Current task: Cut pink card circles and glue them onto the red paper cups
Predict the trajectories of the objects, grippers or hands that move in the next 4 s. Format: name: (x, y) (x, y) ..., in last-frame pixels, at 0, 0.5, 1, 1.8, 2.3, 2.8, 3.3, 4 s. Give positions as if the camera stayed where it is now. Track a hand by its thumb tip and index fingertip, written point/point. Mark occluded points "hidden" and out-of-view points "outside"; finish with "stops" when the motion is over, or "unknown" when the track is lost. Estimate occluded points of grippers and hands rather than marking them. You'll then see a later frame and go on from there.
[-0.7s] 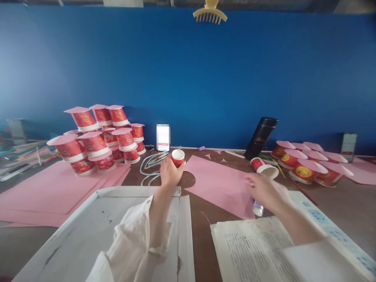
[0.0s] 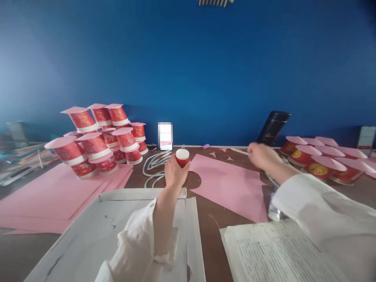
red paper cup: (182, 158) (182, 158) (180, 157) (180, 157) (179, 158) (195, 168) (180, 156) (173, 163)
pink card sheet with cutouts: (228, 185) (241, 175) (237, 173) (228, 178) (228, 175) (228, 176) (228, 178) (232, 177)
white marker pen: (193, 175) (193, 175) (193, 175) (193, 175) (193, 175) (193, 175) (193, 175) (190, 185)
left hand: (188, 161)/(178, 154) (188, 162)/(178, 155) (187, 160)/(176, 155) (188, 159)/(177, 153) (185, 160)/(174, 153) (201, 171)/(194, 164) (187, 162)/(176, 152) (181, 161)/(169, 159)
right hand: (250, 154)/(248, 153) (233, 162)/(239, 158) (203, 184)/(209, 172) (211, 192)/(210, 194) (246, 186)/(231, 187) unknown

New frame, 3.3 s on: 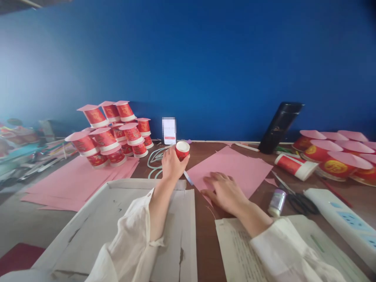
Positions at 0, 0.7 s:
red paper cup: (182, 150) (174, 156)
left hand: (188, 156)/(178, 146) (182, 154)/(171, 153)
right hand: (205, 189)/(205, 180) (187, 177)/(191, 179)

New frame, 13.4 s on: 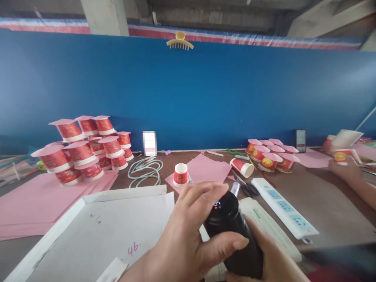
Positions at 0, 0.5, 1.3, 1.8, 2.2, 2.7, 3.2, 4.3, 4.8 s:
black thermos bottle: (234, 235) (232, 162) (232, 137) stops
white marker pen: hidden (190, 180) (190, 180) (190, 180) (190, 180) (188, 180) (201, 163) (210, 165) (209, 164)
small lavender pen cap: hidden (192, 184) (192, 184) (192, 184) (192, 184) (195, 180) (197, 175) hidden (195, 196)
left hand: (245, 245)/(231, 189) (178, 169)/(173, 160) (172, 169)/(168, 161) (172, 169)/(168, 161) (169, 167)/(165, 161) (172, 170)/(169, 164) (182, 174)/(185, 173) (198, 188)/(194, 195) (185, 173)/(170, 164)

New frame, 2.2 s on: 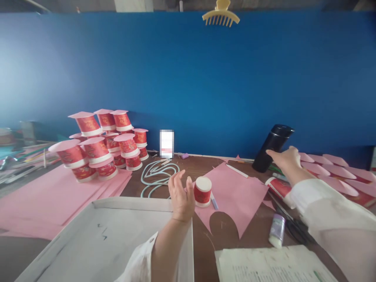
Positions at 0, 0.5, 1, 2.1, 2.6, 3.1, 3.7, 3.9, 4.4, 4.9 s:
red paper cup: (203, 192) (203, 192) (203, 192) (203, 192) (200, 190) (201, 185) (207, 184) (213, 185) (214, 177) (204, 175)
white marker pen: (214, 201) (211, 200) (238, 188) (248, 192) (249, 190) (248, 195) (244, 201) (248, 202) (246, 205) (243, 201)
small lavender pen cap: (216, 207) (221, 204) (226, 200) hidden (220, 226) stops
left hand: (188, 180)/(184, 171) (193, 185)/(189, 176) (207, 197)/(210, 194) (225, 217)/(217, 222) (210, 194)/(191, 178) (209, 192)/(196, 181) (209, 189)/(207, 180) (211, 189)/(210, 179) (215, 195)/(214, 193) (198, 183)/(198, 184)
right hand: (267, 150)/(284, 144) (211, 198)/(214, 194) (231, 193)/(230, 198) (240, 182)/(237, 189) (241, 183)/(233, 184) (231, 189)/(229, 186) (225, 190)/(223, 191) (227, 192)/(229, 189) (223, 193)/(226, 188) (228, 191)/(224, 185)

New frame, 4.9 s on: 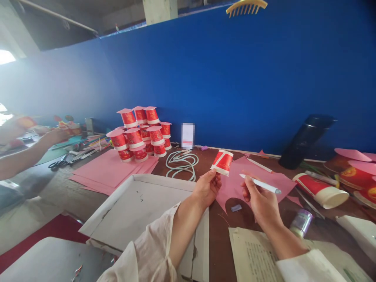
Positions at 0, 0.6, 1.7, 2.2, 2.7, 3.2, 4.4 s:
red paper cup: (223, 162) (227, 166) (231, 168) (231, 168) (230, 168) (227, 166) (223, 168)
white marker pen: (261, 184) (254, 190) (253, 187) (253, 187) (259, 188) (254, 191) (255, 192)
left hand: (216, 169)/(216, 170) (224, 173)/(224, 174) (232, 177)/(232, 178) (233, 177)/(232, 178) (226, 174)/(228, 175) (218, 174)/(223, 174) (220, 174)/(222, 173)
right hand: (246, 176)/(243, 173) (240, 182)/(238, 174) (239, 182)/(236, 174) (239, 181)/(237, 174) (243, 180)/(241, 174) stops

